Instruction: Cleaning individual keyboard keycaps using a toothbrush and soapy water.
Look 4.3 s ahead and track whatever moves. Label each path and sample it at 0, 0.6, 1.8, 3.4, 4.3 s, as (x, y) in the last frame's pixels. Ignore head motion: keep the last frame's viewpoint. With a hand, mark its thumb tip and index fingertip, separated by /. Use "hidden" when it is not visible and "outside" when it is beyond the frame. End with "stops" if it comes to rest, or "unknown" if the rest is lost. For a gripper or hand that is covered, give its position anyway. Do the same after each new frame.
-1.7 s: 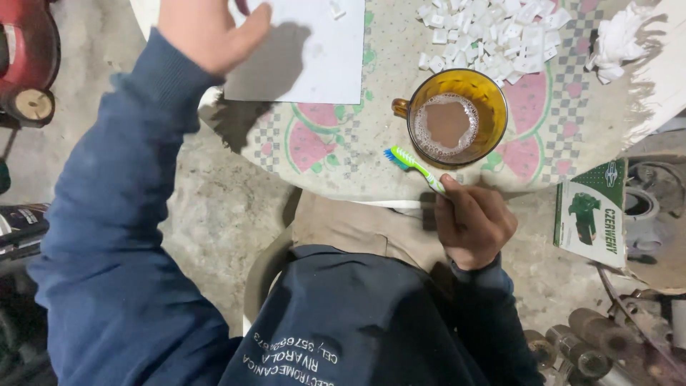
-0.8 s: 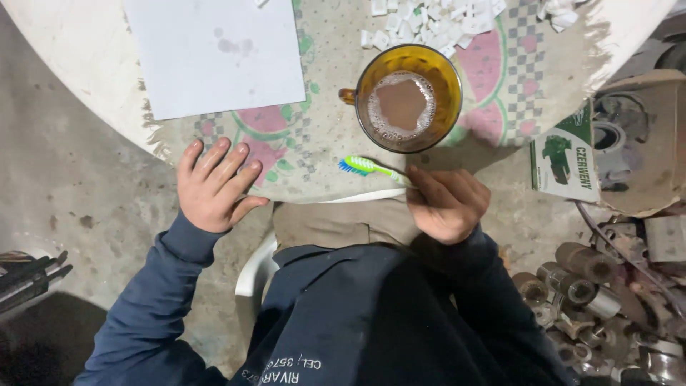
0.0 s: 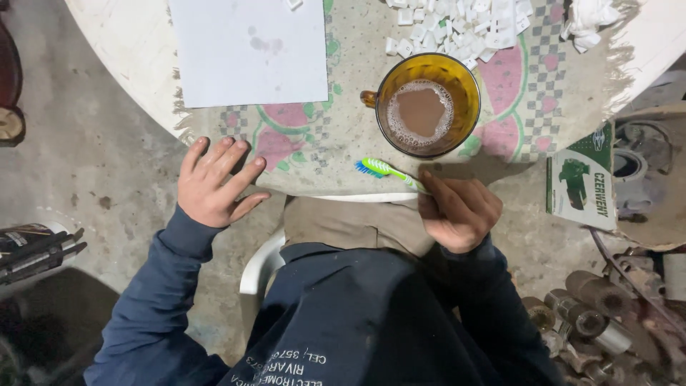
left hand: (264, 189)/(258, 158) (239, 168)/(233, 152) outside unknown

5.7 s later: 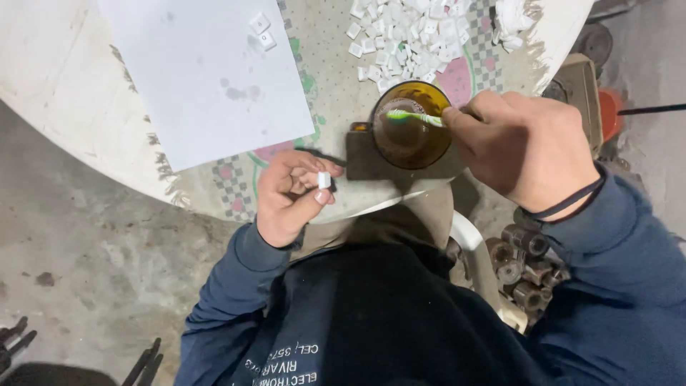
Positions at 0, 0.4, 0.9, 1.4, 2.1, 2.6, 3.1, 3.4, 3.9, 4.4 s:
green toothbrush with blue bristles: (429, 119) (450, 116) (450, 162) (439, 162) (458, 148) (466, 141) (469, 140) (460, 145) (462, 144) (465, 148)
white keycap: (324, 180) (344, 173) (378, 170) (423, 149) (424, 141) (426, 136) (428, 134) (418, 120) (436, 137) (435, 126)
left hand: (326, 191)/(318, 169) (339, 182)/(340, 164) (372, 181)/(373, 165) (414, 162)/(416, 141) (425, 148)/(427, 123) (420, 146)/(424, 123) (426, 143)/(428, 122) (417, 133)/(420, 111) (431, 143)/(434, 120) (434, 140)/(432, 112)
right hand: (459, 134)/(451, 113) (483, 128)/(475, 105) (474, 180)/(474, 170) (456, 182)/(461, 163) (472, 154)/(478, 140) (478, 148)/(484, 136) (483, 145)/(490, 131) (474, 159)/(475, 142) (476, 162)/(479, 142) (477, 168)/(479, 145)

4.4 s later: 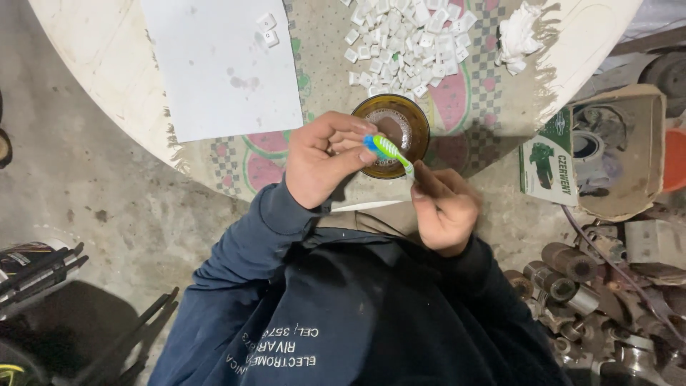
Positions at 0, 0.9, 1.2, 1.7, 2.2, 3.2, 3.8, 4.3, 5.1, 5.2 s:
green toothbrush with blue bristles: (406, 164) (403, 155) (409, 155) (404, 166) (424, 161) (401, 149) (402, 153) (424, 158) (414, 167) (413, 167)
white keycap: (370, 142) (355, 126) (351, 126) (372, 139) (373, 140) (372, 140) (362, 136) (386, 142) (383, 143) (390, 147)
left hand: (369, 154)/(368, 128) (357, 137)/(349, 123) (351, 134)/(356, 120) (358, 146)/(370, 129) (359, 142)/(365, 123) (373, 151)/(374, 122) (370, 149)/(367, 125) (389, 153)/(392, 132) (392, 154)/(388, 128) (394, 159)/(387, 137)
right hand: (418, 185)/(417, 163) (415, 169)/(414, 153) (423, 167)/(421, 155) (421, 173)/(420, 165) (432, 169)/(435, 158) (411, 171)/(416, 152) (421, 171)/(416, 156) (441, 175)/(442, 159) (422, 193)/(424, 170) (418, 189)/(423, 170)

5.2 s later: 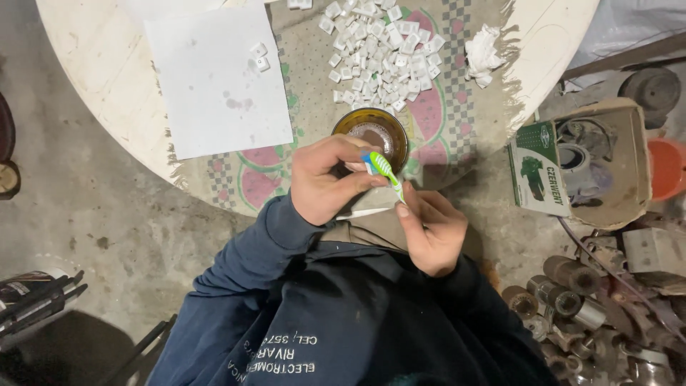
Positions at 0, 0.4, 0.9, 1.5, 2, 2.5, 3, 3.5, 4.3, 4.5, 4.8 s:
green toothbrush with blue bristles: (397, 186) (400, 178) (442, 122) (412, 163) (391, 161) (392, 165) (419, 174) (416, 183) (405, 192) (419, 188) (413, 177)
white keycap: (371, 167) (374, 166) (351, 162) (361, 146) (361, 138) (359, 138) (371, 140) (363, 154) (365, 166) (366, 169) (384, 156)
left hand: (376, 178)/(368, 158) (373, 180)/(372, 158) (348, 174)/(352, 153) (357, 159)/(355, 135) (358, 147)/(350, 130) (361, 148)/(356, 133) (367, 150)/(365, 134) (362, 163)/(368, 147) (368, 194)/(374, 182) (365, 184)/(371, 171) (385, 171)/(390, 159)
right hand: (403, 206)/(405, 188) (410, 200)/(414, 182) (450, 141)/(451, 125) (421, 181)/(430, 164) (394, 182)/(404, 177) (397, 182)/(406, 180) (418, 192)/(433, 188) (423, 196)/(433, 191) (424, 197)/(426, 194) (435, 192)/(440, 190) (412, 188)/(428, 185)

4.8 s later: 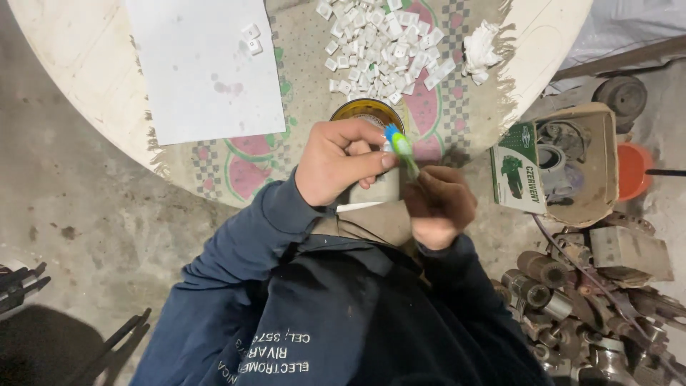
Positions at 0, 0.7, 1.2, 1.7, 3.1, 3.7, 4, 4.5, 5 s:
green toothbrush with blue bristles: (413, 168) (412, 167) (432, 170) (372, 184) (447, 138) (435, 147) stops
white keycap: (387, 146) (391, 148) (368, 143) (335, 169) (347, 151) (341, 152) (332, 150) (363, 164) hidden
crumpled white tissue: (481, 51) (481, 51) (481, 51) (481, 51) (481, 51) (481, 51) (474, 52) (377, 149) (372, 152)
left hand: (387, 161)/(393, 149) (384, 155)/(388, 139) (371, 154)/(375, 139) (353, 184)/(352, 169) (346, 164)/(359, 141) (334, 157)/(357, 145) (324, 151)/(346, 135) (357, 162)/(378, 149) (355, 168)/(365, 157)
right hand: (411, 180)/(427, 176) (407, 180)/(422, 178) (433, 187)/(448, 180) (402, 188)/(404, 187) (455, 165)/(462, 155) (455, 114)/(462, 105) (471, 65)/(480, 42) (374, 160)/(372, 156) (378, 165)/(370, 158)

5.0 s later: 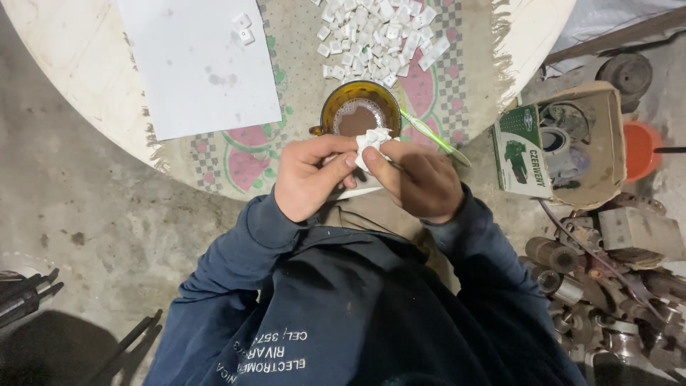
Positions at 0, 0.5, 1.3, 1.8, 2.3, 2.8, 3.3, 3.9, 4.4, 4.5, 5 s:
white keycap: hidden hidden hidden hidden (365, 174) (361, 178) (360, 175) (353, 172) (289, 112) (277, 101) (217, 45)
crumpled white tissue: (373, 145) (379, 156) (379, 156) (382, 153) (382, 164) (382, 174) (379, 167) (369, 173) (292, 173) (273, 163) (216, 30)
left hand: (357, 162)/(366, 150) (360, 167)/(369, 156) (360, 169)/(365, 162) (360, 168)/(367, 157) (354, 172)/(357, 165) (353, 173)/(353, 168) (346, 174)/(351, 164) (343, 175)/(345, 162) (295, 182)/(301, 173) (282, 175)/(292, 168) (218, 201)/(227, 187)
right hand: (380, 158)/(370, 150) (380, 161)/(371, 158) (377, 166)/(386, 153) (379, 169)/(390, 146) (380, 175)/(384, 163) (375, 182)/(382, 174) (375, 181)/(374, 171) (370, 185)/(363, 177) (302, 189)/(279, 179) (284, 185)/(255, 171) (226, 48)/(220, 31)

